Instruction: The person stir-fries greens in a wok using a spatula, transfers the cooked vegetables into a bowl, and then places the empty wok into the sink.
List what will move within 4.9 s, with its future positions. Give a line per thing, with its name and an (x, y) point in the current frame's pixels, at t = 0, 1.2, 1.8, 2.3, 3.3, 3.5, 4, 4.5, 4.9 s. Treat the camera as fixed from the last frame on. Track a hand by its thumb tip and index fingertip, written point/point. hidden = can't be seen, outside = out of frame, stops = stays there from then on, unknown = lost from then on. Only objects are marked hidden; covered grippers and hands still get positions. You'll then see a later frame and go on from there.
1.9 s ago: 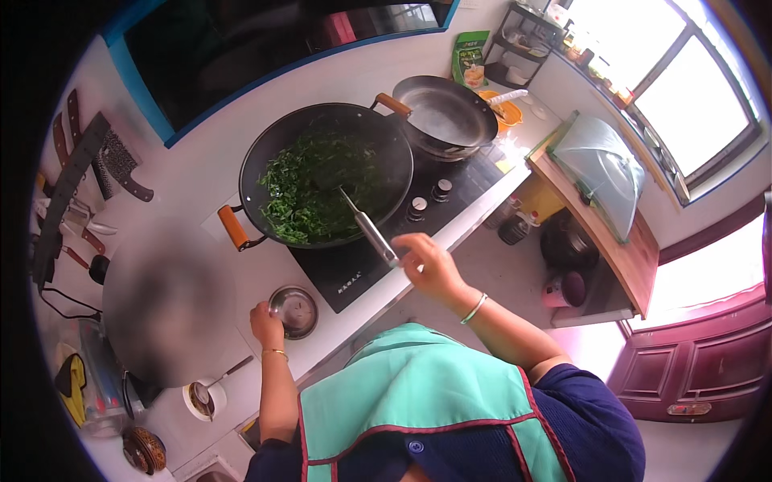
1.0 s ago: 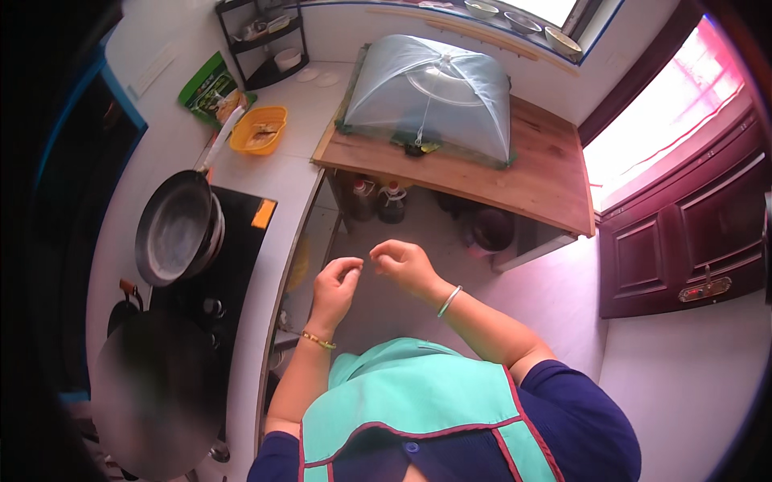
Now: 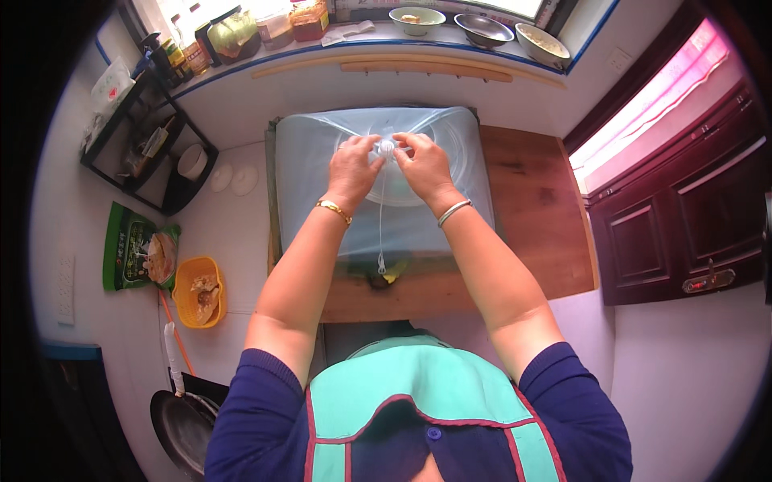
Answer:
light blue mesh food cover: (382, 183) (322, 126) (308, 193) (231, 189) (88, 102) (103, 111) (93, 112) (100, 107) (81, 117)
left hand: (377, 157)/(375, 138) (325, 150)/(311, 140) (301, 174)/(266, 158) (243, 220)/(162, 156) unknown
right hand: (399, 146)/(397, 139) (320, 157)/(325, 136) (301, 235)/(319, 148) (193, 99)/(196, 98) (86, 103)/(88, 102) (99, 117)/(107, 108) (103, 117)/(105, 102) (112, 107)/(118, 101) (103, 115)/(103, 110)

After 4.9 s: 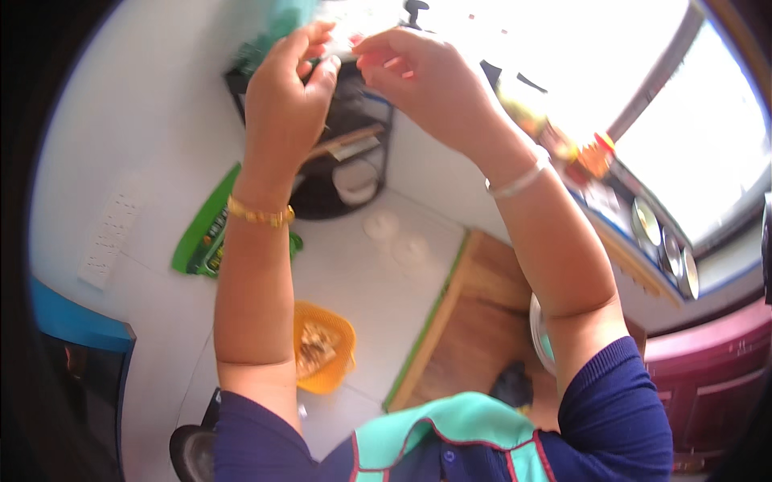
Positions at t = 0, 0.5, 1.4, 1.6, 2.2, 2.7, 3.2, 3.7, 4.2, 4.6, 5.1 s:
small steel bowl: hidden hidden outside outside outside outside outside outside (532, 447) (532, 451) (532, 456)
gray and yellow cloth: (513, 386) (504, 390) outside outside outside outside outside outside outside outside (557, 465)
left hand: (330, 59)/(330, 25) (500, 387)/(507, 371) outside outside outside outside outside outside (531, 435)/(527, 427) (524, 417)/(524, 407) (527, 452)/(525, 441)
right hand: (370, 69)/(364, 56) (517, 389)/(520, 376) outside outside outside outside outside outside (520, 435)/(519, 427) (538, 420)/(539, 413) (571, 468)/(570, 469)

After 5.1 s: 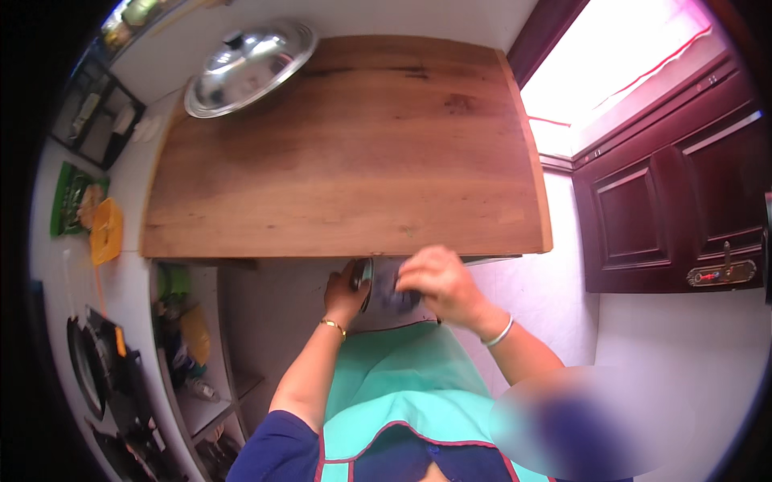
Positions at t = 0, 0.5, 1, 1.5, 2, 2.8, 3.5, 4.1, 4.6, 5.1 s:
small steel bowl: (364, 284) (201, 437) outside outside outside outside outside stops
gray and yellow cloth: (396, 287) (387, 336) outside outside outside (264, 477) outside outside stops
left hand: (368, 281)/(357, 263) (187, 478)/(173, 440) outside outside outside outside/(248, 480) outside outside outside outside
right hand: (428, 287)/(408, 287) (380, 342)/(355, 344) outside outside outside (238, 476)/(233, 475) outside outside/(228, 481) (193, 455)/(189, 454) (197, 457)/(194, 457)

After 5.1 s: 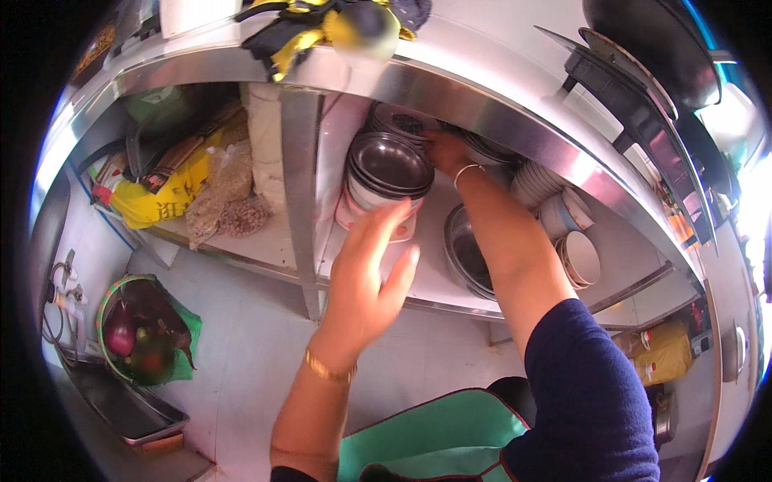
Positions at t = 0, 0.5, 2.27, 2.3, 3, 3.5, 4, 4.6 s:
gray and yellow cloth: (338, 24) (338, 24) (333, 16) (393, 19) (381, 53) hidden hidden outside
blue and white patterned plate: (407, 122) hidden (496, 40) stops
left hand: (407, 251)/(408, 204) (408, 130)/(403, 121) (404, 5)/outside (374, 1)/outside (315, 25)/(314, 33) unknown
right hand: (423, 145)/(418, 137) (448, 145)/(451, 137) (456, 31)/(444, 25) (425, 15)/(417, 9) (422, 55)/(417, 42) unknown

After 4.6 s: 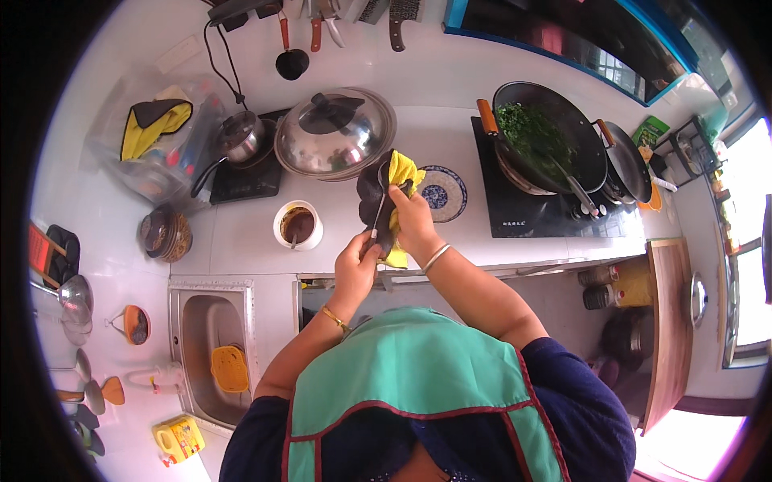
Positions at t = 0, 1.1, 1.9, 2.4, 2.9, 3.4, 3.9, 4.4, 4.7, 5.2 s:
gray and yellow cloth: (388, 199) (379, 236) (380, 238) stops
small steel ladle: (378, 219) (299, 209) (249, 240) (297, 264) (365, 326) (342, 312) (329, 305) (305, 275) hidden hidden
left hand: (377, 247)/(377, 231) (304, 245)/(308, 236) (258, 253)/(259, 247) (308, 284)/(307, 275) (378, 343)/(378, 339) (354, 337)/(350, 331) (328, 322)/(326, 316) (336, 332)/(334, 326) (341, 336)/(340, 330) (312, 301)/(315, 292)
right hand: (391, 186)/(387, 186) (389, 217)/(377, 213) (386, 253)/(390, 237) (393, 244)/(388, 225) (405, 318)/(400, 315) (345, 319)/(344, 322) (328, 310)/(325, 310) (304, 263)/(303, 264) (318, 290)/(314, 286) (365, 282)/(360, 269)

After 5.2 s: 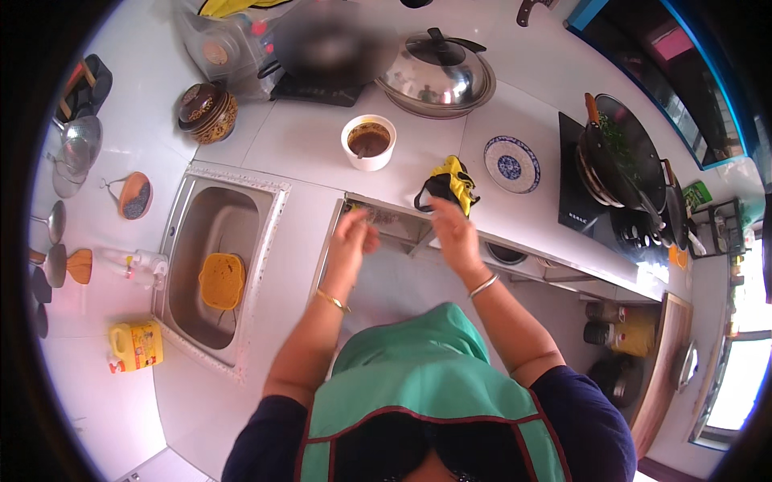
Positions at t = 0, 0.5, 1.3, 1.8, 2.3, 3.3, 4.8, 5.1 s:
metal spatula: (645, 201) (645, 201) (645, 201) (645, 201) (645, 201) (645, 201) (671, 157) (675, 194)
gray and yellow cloth: (448, 187) (421, 168) (323, 124) (345, 123) (388, 141) (478, 154) (629, 137) (629, 137)
white sauce cup with spoon: (368, 142) (367, 149) (346, 158) (350, 158) (359, 148) (392, 155) (602, 117) (602, 117)
left hand: (363, 223)/(367, 215) (349, 169)/(345, 163) (324, 172)/(326, 161) (329, 177)/(330, 165) (333, 160)/(325, 161) (368, 166)/(369, 169) (611, 134)/(612, 127) (607, 131)/(608, 124)
right hand: (434, 219)/(432, 204) (416, 185)/(420, 163) (330, 132)/(324, 129) (357, 144)/(357, 133) (381, 142)/(384, 133) (473, 188)/(477, 175) (687, 165)/(683, 159) (697, 218)/(696, 210)

